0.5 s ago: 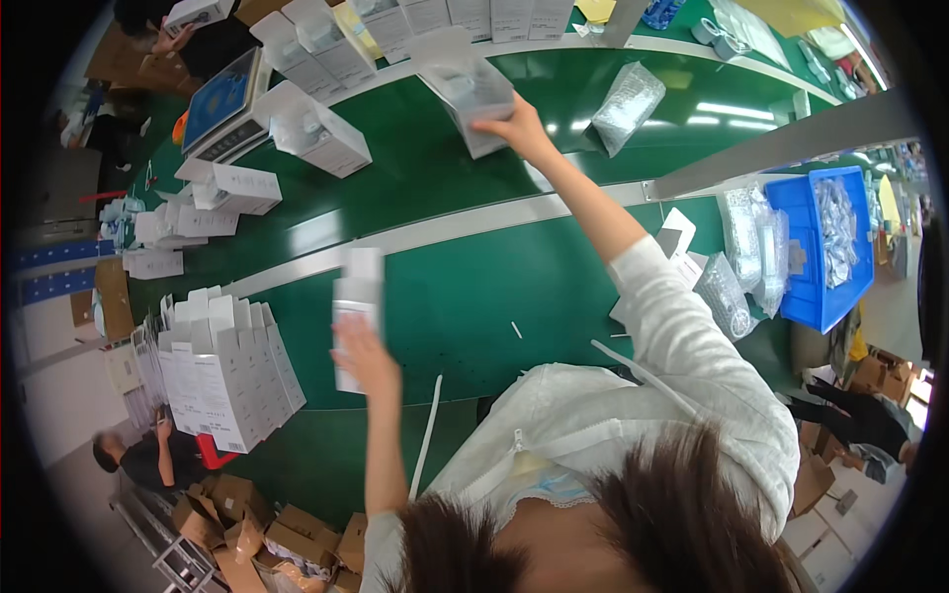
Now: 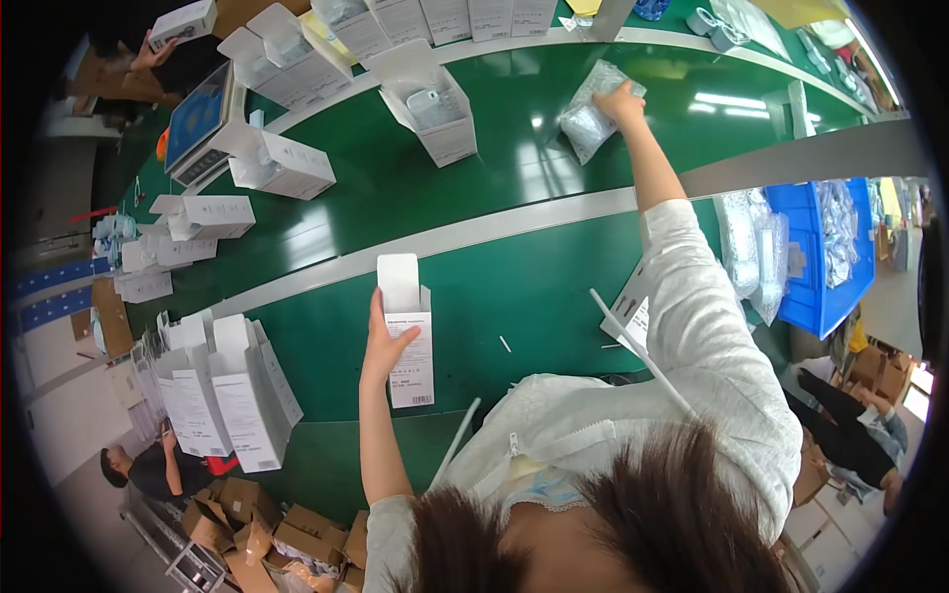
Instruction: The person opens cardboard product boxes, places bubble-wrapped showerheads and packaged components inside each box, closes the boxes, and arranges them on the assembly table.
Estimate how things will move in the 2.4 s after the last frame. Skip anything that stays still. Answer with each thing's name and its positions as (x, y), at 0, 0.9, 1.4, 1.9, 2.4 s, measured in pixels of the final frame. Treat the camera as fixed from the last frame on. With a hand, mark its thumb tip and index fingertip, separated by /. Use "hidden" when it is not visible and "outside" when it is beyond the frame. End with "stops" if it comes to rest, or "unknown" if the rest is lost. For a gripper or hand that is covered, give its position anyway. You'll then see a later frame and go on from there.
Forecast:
white cardboard product box: (408, 341) (561, 303) (559, 264) (564, 262) (566, 260)
bubble-wrapped showerhead: (595, 114) (674, 268) (589, 269) (596, 264) (590, 271)
small bagged blue component: hidden hidden hidden (745, 161) (639, 245)
left hand: (421, 330)/(382, 290) (589, 300)/(552, 277) (565, 283)/(515, 264) (555, 273)/(540, 267) (543, 257)/(531, 256)
right hand: (597, 90)/(632, 72) (610, 256)/(636, 219) (748, 171)/(743, 156) (762, 165)/(760, 160) (664, 211)/(663, 206)

